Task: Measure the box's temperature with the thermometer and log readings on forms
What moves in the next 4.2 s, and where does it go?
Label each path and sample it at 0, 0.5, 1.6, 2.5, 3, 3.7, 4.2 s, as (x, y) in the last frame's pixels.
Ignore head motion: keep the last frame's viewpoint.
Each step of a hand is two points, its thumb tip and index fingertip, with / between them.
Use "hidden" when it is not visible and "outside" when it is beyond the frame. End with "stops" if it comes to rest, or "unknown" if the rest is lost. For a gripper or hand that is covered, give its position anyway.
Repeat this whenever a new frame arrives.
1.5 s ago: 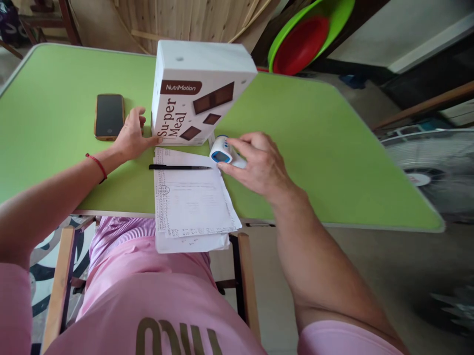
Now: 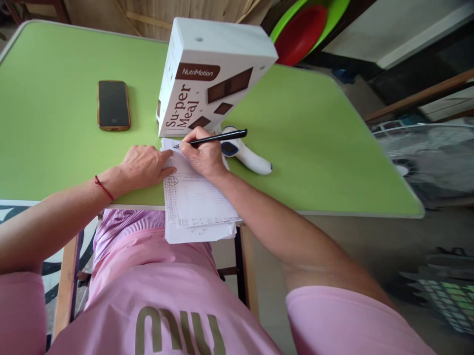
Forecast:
black pen: (211, 139) (213, 138) (213, 138) (214, 137) (213, 138) (196, 163) (195, 174)
right hand: (181, 141)/(185, 146) (182, 141)/(186, 146) (183, 140)/(186, 146) (184, 139)/(189, 145) (183, 140)/(188, 145) (209, 149)/(201, 150) (208, 170)/(201, 175)

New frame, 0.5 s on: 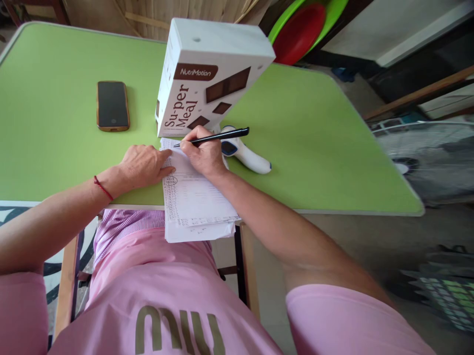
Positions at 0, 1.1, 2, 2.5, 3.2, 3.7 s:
black pen: (212, 138) (212, 138) (213, 137) (212, 138) (196, 163) (195, 174)
right hand: (182, 141)/(185, 146) (182, 140)/(185, 146) (183, 139)/(188, 145) (183, 140)/(187, 145) (208, 148)/(201, 150) (208, 170)/(200, 175)

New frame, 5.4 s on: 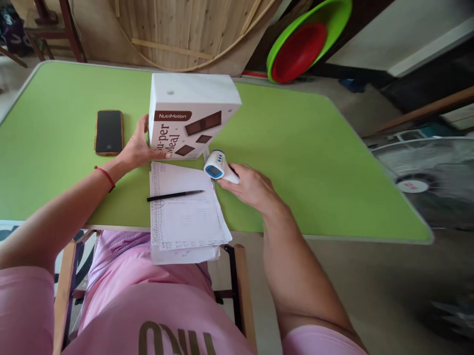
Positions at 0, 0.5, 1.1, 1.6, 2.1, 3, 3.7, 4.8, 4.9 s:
white NutriMotion Super Meal box: hidden (174, 125) (179, 133) (179, 134) (180, 134) (175, 107) (181, 114) (182, 107) (182, 107)
white and blue infrared thermometer: (221, 169) (217, 188) (190, 189) (188, 190) (188, 191) (227, 166) (219, 170) (223, 166) (223, 166)
black pen: (176, 195) (176, 195) (176, 195) (176, 195) (176, 195) (176, 195) (176, 195) (203, 170) (203, 170)
right hand: (219, 180)/(223, 175) (202, 199)/(190, 189) (179, 194)/(175, 200) (172, 196)/(169, 199) (173, 199)/(169, 205) (219, 175)/(226, 165) (209, 180)/(214, 165) (171, 171)/(178, 175) (172, 170)/(178, 175)

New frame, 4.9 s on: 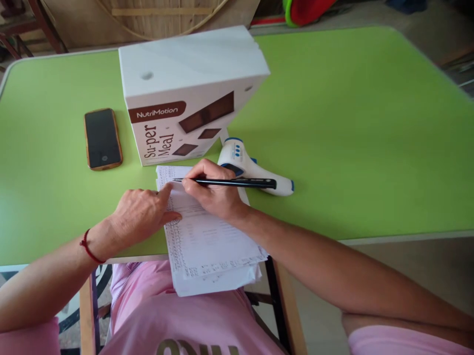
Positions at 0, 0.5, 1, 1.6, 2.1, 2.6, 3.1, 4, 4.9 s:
black pen: (225, 181) (218, 182) (218, 183) (219, 182) (219, 183) (225, 183) (225, 182) (223, 181) (193, 213)
left hand: (174, 215)/(166, 186) (175, 215)/(167, 188) (175, 214)/(167, 188) (172, 214)/(166, 189) (172, 213)/(166, 187) (172, 213)/(166, 187) (172, 213)/(166, 188) (172, 213)/(167, 188) (155, 178)/(141, 175)
right hand: (182, 180)/(190, 185) (178, 179)/(186, 184) (178, 179)/(186, 185) (180, 179)/(188, 185) (180, 178)/(190, 185) (183, 176)/(193, 183) (185, 176)/(193, 182) (184, 176)/(191, 182) (212, 184)/(199, 191)

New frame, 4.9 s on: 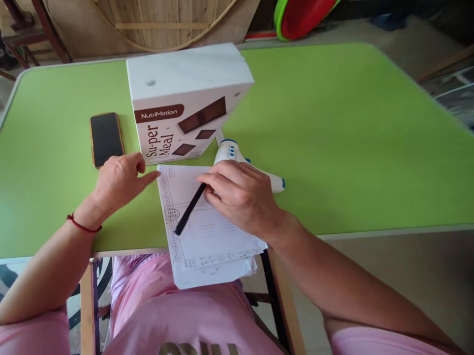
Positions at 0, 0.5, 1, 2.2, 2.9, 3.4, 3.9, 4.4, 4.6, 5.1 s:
white NutriMotion Super Meal box: (183, 106) (181, 108) (185, 102) (191, 135) (192, 137) (194, 137) (193, 138) (180, 113) (181, 110) (183, 106)
white and blue infrared thermometer: (243, 161) (231, 161) (292, 150) (213, 206) (210, 209) (212, 209) (209, 210) (250, 152) (241, 150) (251, 156)
black pen: (192, 206) (170, 218) (170, 218) (170, 218) (170, 218) (170, 218) (170, 218) (170, 218) (170, 218) (185, 206)
left hand: (157, 176)/(143, 173) (168, 158)/(146, 118) (171, 162)/(145, 136) (178, 179)/(168, 155) (178, 182)/(169, 159) (178, 181)/(168, 157) (173, 178)/(155, 153) (168, 162)/(145, 127) (163, 156)/(146, 127) (155, 190)/(140, 189)
right hand: (209, 180)/(197, 188) (223, 182)/(216, 168) (251, 174)/(253, 163) (190, 219)/(188, 206) (186, 216)/(196, 230) (184, 218)/(197, 230) (184, 215)/(188, 218) (234, 170)/(246, 158) (230, 164)/(239, 154) (207, 192)/(201, 190)

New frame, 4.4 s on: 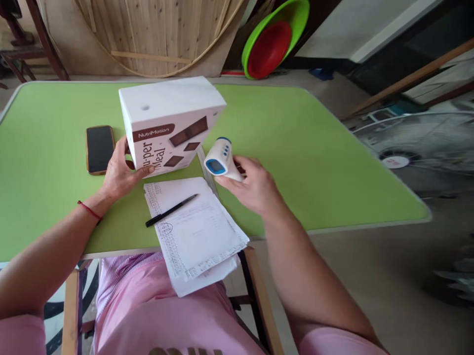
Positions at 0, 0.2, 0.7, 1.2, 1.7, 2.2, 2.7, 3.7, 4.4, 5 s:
black pen: (173, 209) (173, 209) (172, 209) (283, 163) (217, 166) (207, 180) (205, 181) (206, 181) stops
stack of paper forms: (193, 233) (193, 233) (195, 232) (201, 227) (201, 223) stops
left hand: (158, 169)/(138, 139) (153, 164)/(139, 139) (146, 196)/(132, 194) (154, 196)/(154, 188) (162, 206)/(160, 188) stops
right hand: (214, 178)/(223, 169) (212, 175)/(218, 166) (192, 197)/(186, 195) (214, 168)/(221, 167) (180, 178)/(182, 177) (176, 181)/(180, 186) (175, 181)/(179, 186) (176, 181)/(182, 186) (179, 180)/(183, 185) (179, 181)/(186, 185)

